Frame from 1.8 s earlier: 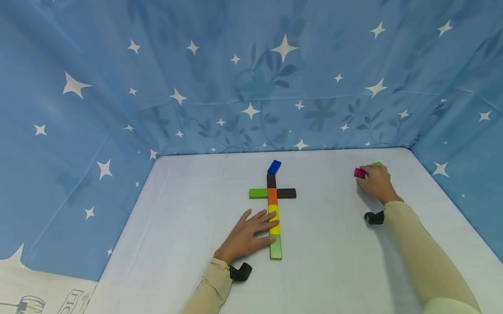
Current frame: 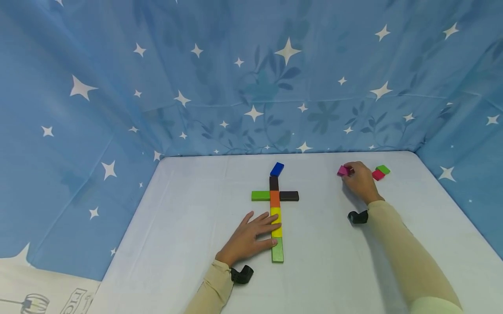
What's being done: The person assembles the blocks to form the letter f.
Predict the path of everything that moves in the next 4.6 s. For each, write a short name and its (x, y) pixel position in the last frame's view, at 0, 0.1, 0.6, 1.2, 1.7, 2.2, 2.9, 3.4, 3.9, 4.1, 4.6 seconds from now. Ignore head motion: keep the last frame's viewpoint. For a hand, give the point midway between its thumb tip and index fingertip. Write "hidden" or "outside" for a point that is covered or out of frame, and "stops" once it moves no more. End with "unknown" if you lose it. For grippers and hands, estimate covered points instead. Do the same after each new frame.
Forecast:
magenta block: (343, 171) (340, 171) (327, 165) (308, 161) (294, 163) (289, 162) stops
right hand: (349, 173) (346, 172) (332, 167) (313, 163) (298, 165) (293, 164) (291, 164) (291, 162) (294, 159) (301, 157) (326, 159)

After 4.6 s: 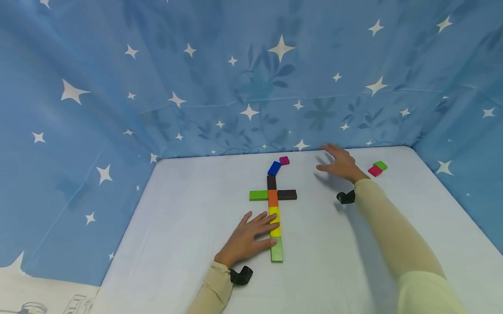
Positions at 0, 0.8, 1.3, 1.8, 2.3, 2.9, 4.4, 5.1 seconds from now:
red block: (375, 171) (375, 171) (375, 171) (375, 172) (375, 174) (368, 173) (318, 162) (304, 162)
right hand: (324, 157) (363, 166) (379, 174) (378, 174) (382, 176) (373, 174) (322, 163) (308, 165)

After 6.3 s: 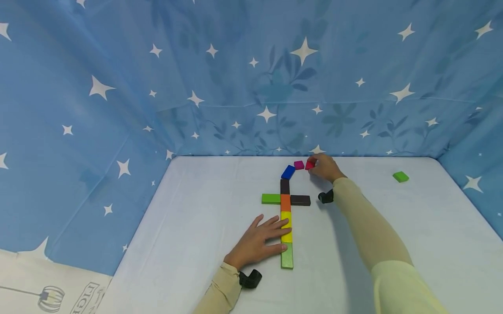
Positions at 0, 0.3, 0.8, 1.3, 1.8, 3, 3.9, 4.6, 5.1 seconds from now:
right hand: (313, 167) (312, 167) (312, 167) (312, 167) (312, 166) (358, 168) (406, 182) (405, 183) (396, 181)

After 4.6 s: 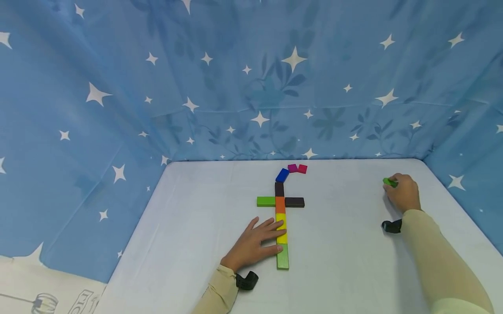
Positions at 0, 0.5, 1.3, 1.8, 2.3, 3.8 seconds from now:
small green block: (390, 182) (382, 181) (349, 176) (326, 176) (315, 176) (312, 174)
right hand: (394, 183) (386, 181) (351, 176) (328, 176) (316, 175) (313, 174)

